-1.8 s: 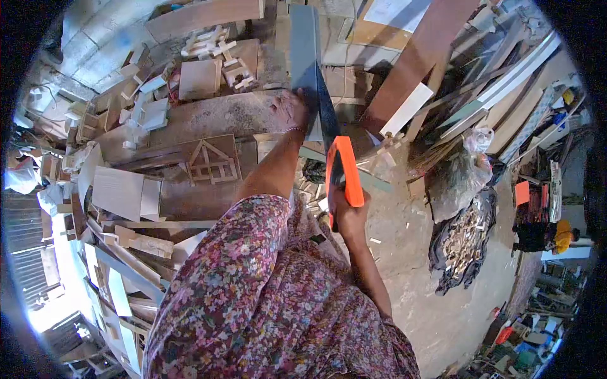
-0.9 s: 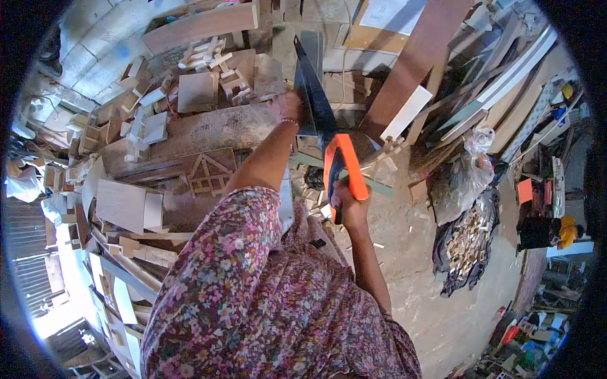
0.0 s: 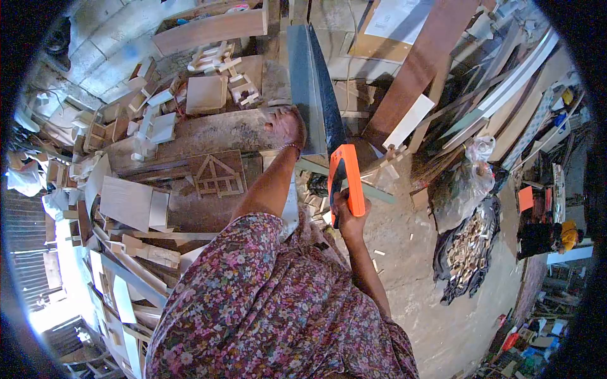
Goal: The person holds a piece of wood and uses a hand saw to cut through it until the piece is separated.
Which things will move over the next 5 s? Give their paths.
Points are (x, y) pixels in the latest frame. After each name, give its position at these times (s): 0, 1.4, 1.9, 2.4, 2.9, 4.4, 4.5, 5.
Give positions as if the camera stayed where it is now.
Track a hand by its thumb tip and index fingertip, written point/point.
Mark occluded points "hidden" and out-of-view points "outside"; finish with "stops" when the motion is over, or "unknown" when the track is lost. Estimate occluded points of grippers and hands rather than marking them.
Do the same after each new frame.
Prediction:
hand saw with orange handle: (340, 148) (333, 140) (332, 145) (337, 164) (336, 127) (335, 125) (334, 125) (341, 135)
left hand: (293, 110)/(285, 113) (288, 114)/(280, 112) (303, 110)/(289, 110) (301, 109)/(290, 113) (306, 111)/(296, 115) (301, 109)/(292, 114) (297, 111)/(293, 117) (301, 105)/(290, 113)
right hand: (337, 196)/(341, 201) (330, 180)/(332, 185) (324, 187)/(328, 187) (332, 208)/(337, 209) (329, 161)/(332, 169) (334, 161)/(337, 166) (330, 163)/(334, 167) (342, 172)/(344, 177)

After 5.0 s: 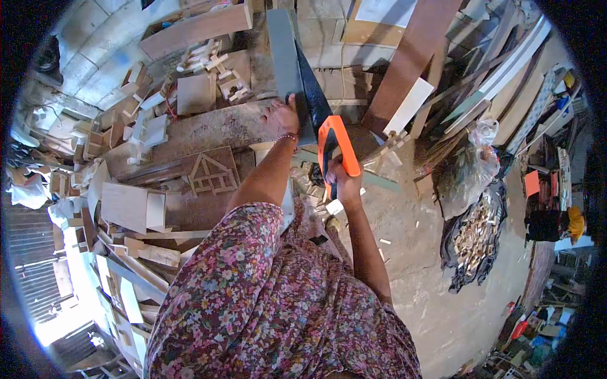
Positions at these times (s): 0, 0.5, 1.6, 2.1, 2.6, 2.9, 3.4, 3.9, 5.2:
hand saw with orange handle: (328, 124) (322, 125) (330, 157) (320, 114) (334, 148) (326, 118) (322, 114) (310, 119) (321, 122)
left hand: (288, 96)/(278, 105) (293, 99)/(283, 107) (287, 96)/(278, 103) (287, 93)/(281, 98) (289, 90)/(282, 101) (293, 95)/(285, 103) (294, 94)/(287, 102) (290, 96)/(278, 100) (292, 90)/(288, 98)
right hand: (332, 162)/(334, 168) (319, 167)/(337, 160) (328, 201)/(334, 203) (318, 153)/(321, 157) (334, 193)/(339, 199) (325, 158)/(330, 163) (318, 151)/(323, 157) (305, 155)/(310, 162) (315, 164)/(323, 164)

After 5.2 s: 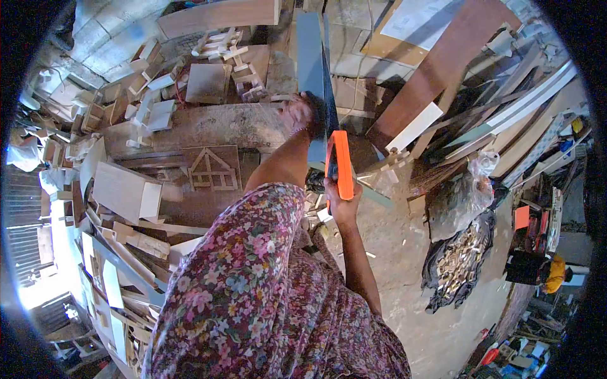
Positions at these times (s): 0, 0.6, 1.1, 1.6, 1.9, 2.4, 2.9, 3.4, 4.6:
hand saw with orange handle: (338, 139) (350, 142) (335, 150) (337, 146) (340, 144) (280, 157) (292, 158) (310, 161) (314, 165)
grey-green wooden plank: (312, 83) (315, 84) (316, 88) (319, 89) (318, 88) (266, 91) (269, 103) (273, 115) (272, 119)
left hand: (309, 98)/(303, 104) (306, 94)/(299, 99) (304, 96)/(301, 104) (306, 103)/(301, 101) (309, 96)/(299, 99) (257, 112)/(249, 110) (255, 118)/(252, 106) (262, 148)/(254, 148) (268, 159)/(265, 161)
right hand: (325, 181)/(332, 182) (350, 180)/(351, 182) (324, 190)/(327, 196) (323, 184)/(327, 189) (328, 184)/(332, 189) (270, 197)/(276, 188) (281, 200)/(286, 195) (297, 204)/(303, 209) (300, 209)/(305, 212)

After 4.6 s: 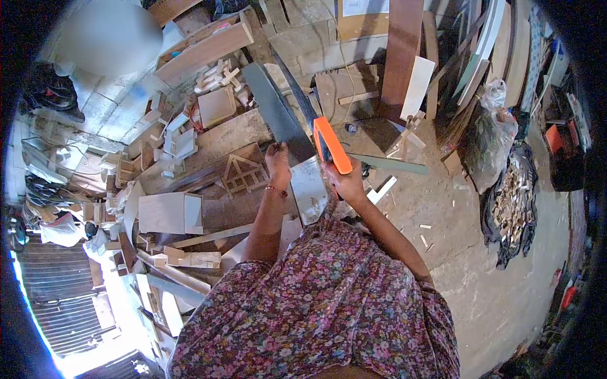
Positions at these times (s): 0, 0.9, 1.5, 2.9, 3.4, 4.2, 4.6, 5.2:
hand saw with orange handle: (319, 124) (342, 110) (348, 101) (383, 99) (393, 94) (327, 114) (317, 117) (313, 119)
grey-green wooden plank: (277, 110) (280, 92) (309, 107) (352, 146) (336, 131) (305, 149) stops
left hand: (286, 144)/(284, 147) (255, 124)/(252, 127) (277, 129)/(273, 128) (352, 131)/(342, 139) (327, 88)/(325, 100) (286, 109)/(285, 117) (288, 119)/(277, 123) (297, 117)/(279, 106)
right hand: (322, 166)/(328, 168) (337, 154)/(344, 156) (343, 146)/(348, 144) (372, 131)/(380, 133) (388, 129)/(390, 126) (337, 152)/(344, 162) (327, 152)/(332, 162) (319, 157)/(324, 163)

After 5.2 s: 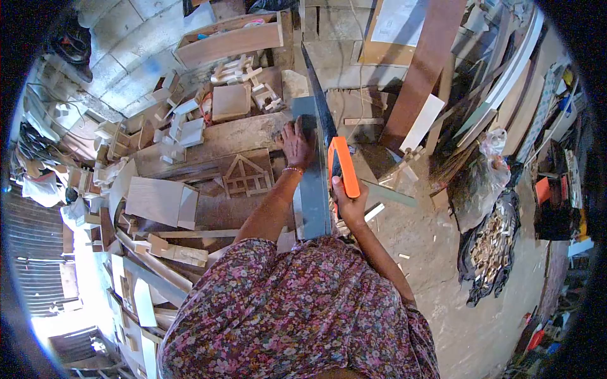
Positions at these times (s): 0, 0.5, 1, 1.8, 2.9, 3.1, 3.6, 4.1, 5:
hand saw with orange handle: (336, 141) (327, 144) (324, 147) (323, 152) (369, 138) (378, 135) (380, 138) (357, 144) (351, 148)
grey-green wooden plank: (312, 168) (311, 167) (311, 167) (306, 168) (305, 109) (293, 68) (326, 121) (310, 133) (306, 116)
left hand: (313, 133)/(299, 117) (313, 131)/(298, 117) (302, 134)/(298, 118) (301, 111)/(298, 98) (284, 41)/(281, 45) (259, 7)/(257, 9) (314, 135)/(319, 123) (289, 179)/(302, 170) (302, 131)/(296, 136)
right hand: (334, 179)/(337, 185) (322, 182)/(327, 184) (319, 183)/(325, 184) (320, 188)/(324, 185) (361, 177)/(364, 186) (367, 176)/(370, 181) (370, 177)/(372, 182) (351, 179)/(352, 183) (347, 187)/(350, 185)

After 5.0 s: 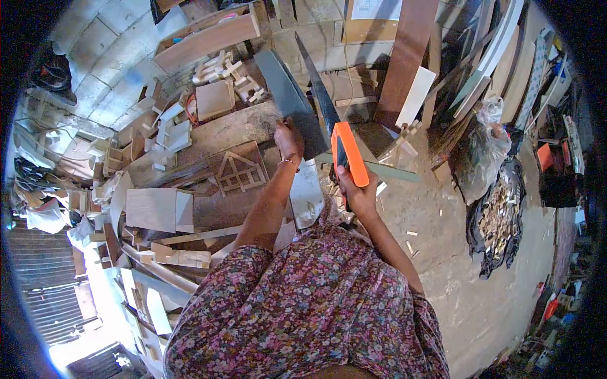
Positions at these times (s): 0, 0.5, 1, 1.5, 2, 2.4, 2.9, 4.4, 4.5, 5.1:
hand saw with orange handle: (338, 129) (335, 130) (331, 132) (330, 134) (330, 134) (331, 134) (337, 132) (346, 139) (351, 142) (339, 136)
grey-green wooden plank: (291, 102) (292, 97) (292, 96) (291, 97) (291, 96) (291, 98) (292, 93) (293, 94) (293, 91) (298, 81)
left hand: (289, 119)/(284, 124) (291, 115)/(284, 117) (291, 115)/(287, 118) (291, 118)/(289, 120) (292, 117)/(289, 120) (294, 119)/(291, 120) (290, 112)/(286, 115) (291, 113)/(288, 116) (290, 112)/(286, 114) (296, 107)/(289, 109)
right hand: (338, 170)/(341, 168) (337, 171)/(338, 169) (334, 175)/(336, 169) (333, 178)/(336, 170) (333, 179)/(336, 171) (336, 178)/(338, 170) (341, 175)/(344, 170) (355, 182)/(357, 181) (359, 182)/(360, 179) (343, 174)/(346, 177)

